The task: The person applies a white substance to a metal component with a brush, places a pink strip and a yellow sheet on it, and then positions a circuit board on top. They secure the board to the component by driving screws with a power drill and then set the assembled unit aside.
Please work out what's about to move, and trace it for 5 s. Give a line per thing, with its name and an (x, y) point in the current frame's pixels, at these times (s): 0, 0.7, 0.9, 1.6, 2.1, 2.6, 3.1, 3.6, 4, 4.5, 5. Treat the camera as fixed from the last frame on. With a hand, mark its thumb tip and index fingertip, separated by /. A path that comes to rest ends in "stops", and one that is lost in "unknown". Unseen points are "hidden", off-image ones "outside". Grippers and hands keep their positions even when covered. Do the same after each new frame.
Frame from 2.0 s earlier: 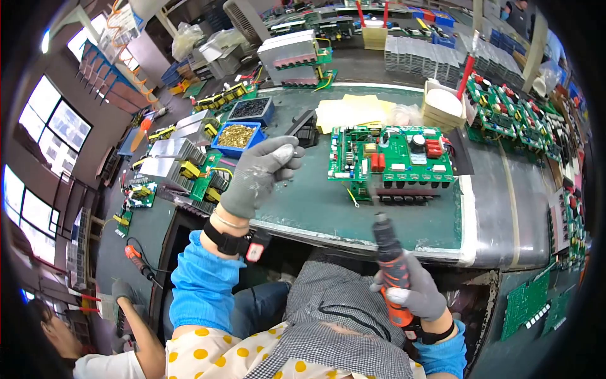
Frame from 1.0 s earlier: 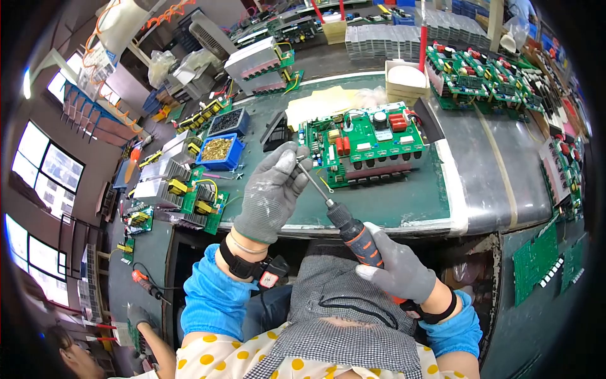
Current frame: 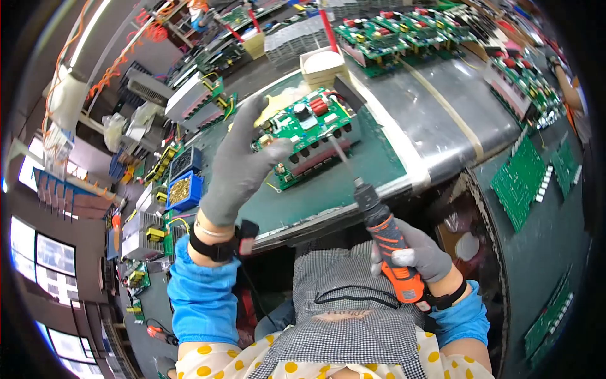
orange and gray power drill: (386, 239) (381, 241) (373, 235) (371, 237) (370, 243) (370, 245) (374, 237) (375, 239) (405, 229) (402, 178) (377, 163)
assembled unit with green circuit board on top: (309, 137) (314, 136) (314, 134) (315, 134) (317, 134) (317, 135) (316, 134) (316, 133) (305, 132) (290, 139) (289, 137)
left hand: (290, 144)/(268, 103) (314, 154)/(318, 118) (316, 154)/(318, 119) (315, 148)/(317, 118) (311, 146)/(317, 117) (312, 144)/(318, 117) (312, 144)/(318, 117) (313, 144)/(317, 116) (284, 142)/(277, 105) (231, 146)/(246, 137) (235, 147)/(248, 138)
right hand: (395, 260)/(372, 228) (388, 248)/(366, 228) (378, 244)/(360, 226) (379, 239)/(358, 227) (371, 236)/(355, 234) (371, 235)/(354, 230) (374, 228)/(356, 226) (374, 229)/(357, 225) (401, 219)/(390, 206) (399, 163)/(395, 152) (360, 100)/(366, 86)

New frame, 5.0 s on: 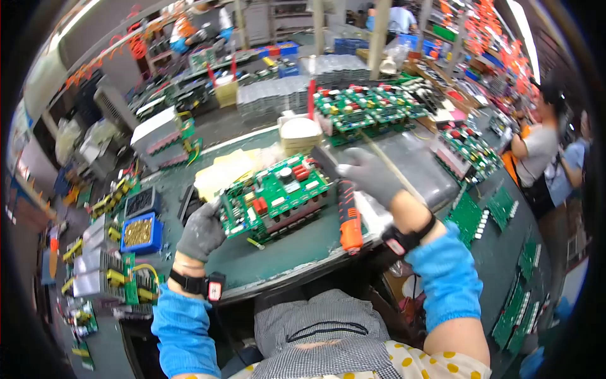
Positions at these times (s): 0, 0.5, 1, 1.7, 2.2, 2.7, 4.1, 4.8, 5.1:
assembled unit with green circuit board on top: (276, 197) (320, 176) (408, 176) (428, 159) (433, 150) (438, 153) stops
aluminum heatsink assembly: (101, 275) (101, 275) (101, 275) (101, 275) (101, 275) (101, 275) (199, 237) (271, 229) (274, 233)
left hand: (215, 199)/(228, 192) (249, 169)/(267, 159) (383, 190)/(388, 191) (252, 222)/(272, 217) (203, 256)/(218, 240) (156, 325)/(152, 292) (133, 278)/(150, 256) (249, 276)/(222, 230) (239, 275)/(225, 241)
right hand: (341, 171)/(343, 158) (373, 143)/(372, 130) (432, 144)/(433, 137) (401, 155)/(411, 147) (437, 149)/(435, 142) (219, 227)/(205, 191) (231, 166)/(229, 185) (305, 116)/(309, 106) (296, 103)/(300, 95)

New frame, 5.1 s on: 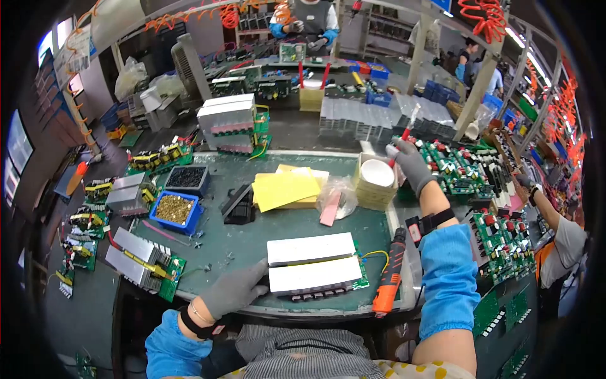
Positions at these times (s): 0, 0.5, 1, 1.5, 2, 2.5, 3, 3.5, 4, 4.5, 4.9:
aluminum heatsink assembly: (314, 266) (313, 266) (310, 264) (302, 262) (300, 245) (309, 240) stops
red-handled brush: (403, 138) (433, 145) (447, 171) (408, 183) (412, 192) (417, 197) (362, 211) (323, 178) (340, 168) (326, 206) (329, 220)
left hand: (266, 298)/(265, 260) (279, 302)/(272, 246) (286, 306)/(284, 247) (277, 288)/(280, 257) (261, 257)/(268, 269) stops
right hand: (386, 147)/(390, 137) (429, 133)/(439, 109) (424, 166)/(419, 162) (391, 188)/(387, 178) (397, 192)/(395, 180) (399, 188)/(401, 175) (294, 230)/(305, 220) (282, 195)/(293, 203) (304, 181)/(315, 191) (265, 230)/(275, 225) (263, 240)/(272, 233)

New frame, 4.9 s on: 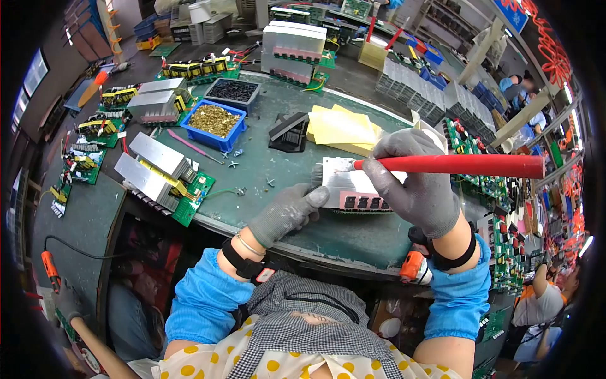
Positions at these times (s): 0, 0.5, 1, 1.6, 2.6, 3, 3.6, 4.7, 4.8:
red-handled brush: (445, 165) (459, 165) (446, 162) (460, 169) (473, 180) (447, 164) (469, 168) (448, 165) (450, 167)
right hand: (368, 166)/(383, 161) (395, 166)/(407, 163) (374, 165)/(386, 161) (402, 169)/(413, 166) (426, 174)/(429, 170) (383, 164)/(390, 160) (411, 164)/(418, 164) (379, 164)/(386, 160) (386, 164)/(392, 161)

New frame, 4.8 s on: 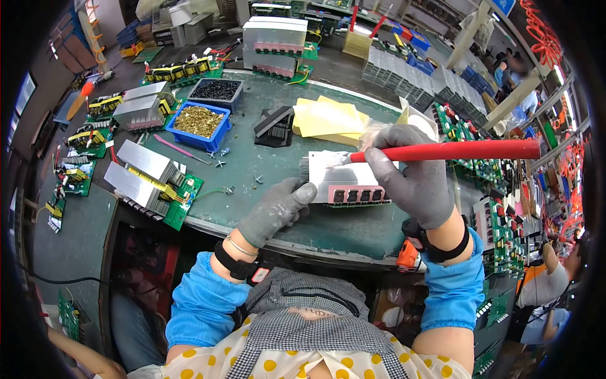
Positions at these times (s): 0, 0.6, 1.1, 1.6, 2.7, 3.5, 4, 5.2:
aluminum heatsink assembly: (350, 179) (356, 180) (361, 214) (362, 209) (365, 232) stops
red-handled brush: (439, 152) (474, 164) (494, 142) (445, 144) (438, 156) (454, 157) (471, 161) (422, 136)
left hand: (313, 184)/(310, 195) (316, 183)/(314, 194) (312, 244)/(313, 185) (322, 242)/(326, 175) (303, 227)/(318, 202) (300, 231)/(317, 201) stops
right hand: (372, 152)/(378, 149) (433, 161)/(436, 161) (468, 138)/(468, 134) (431, 139)/(431, 130) (408, 164)/(403, 176) (430, 179)/(427, 186) (450, 173)/(445, 178) (395, 150)/(393, 166)

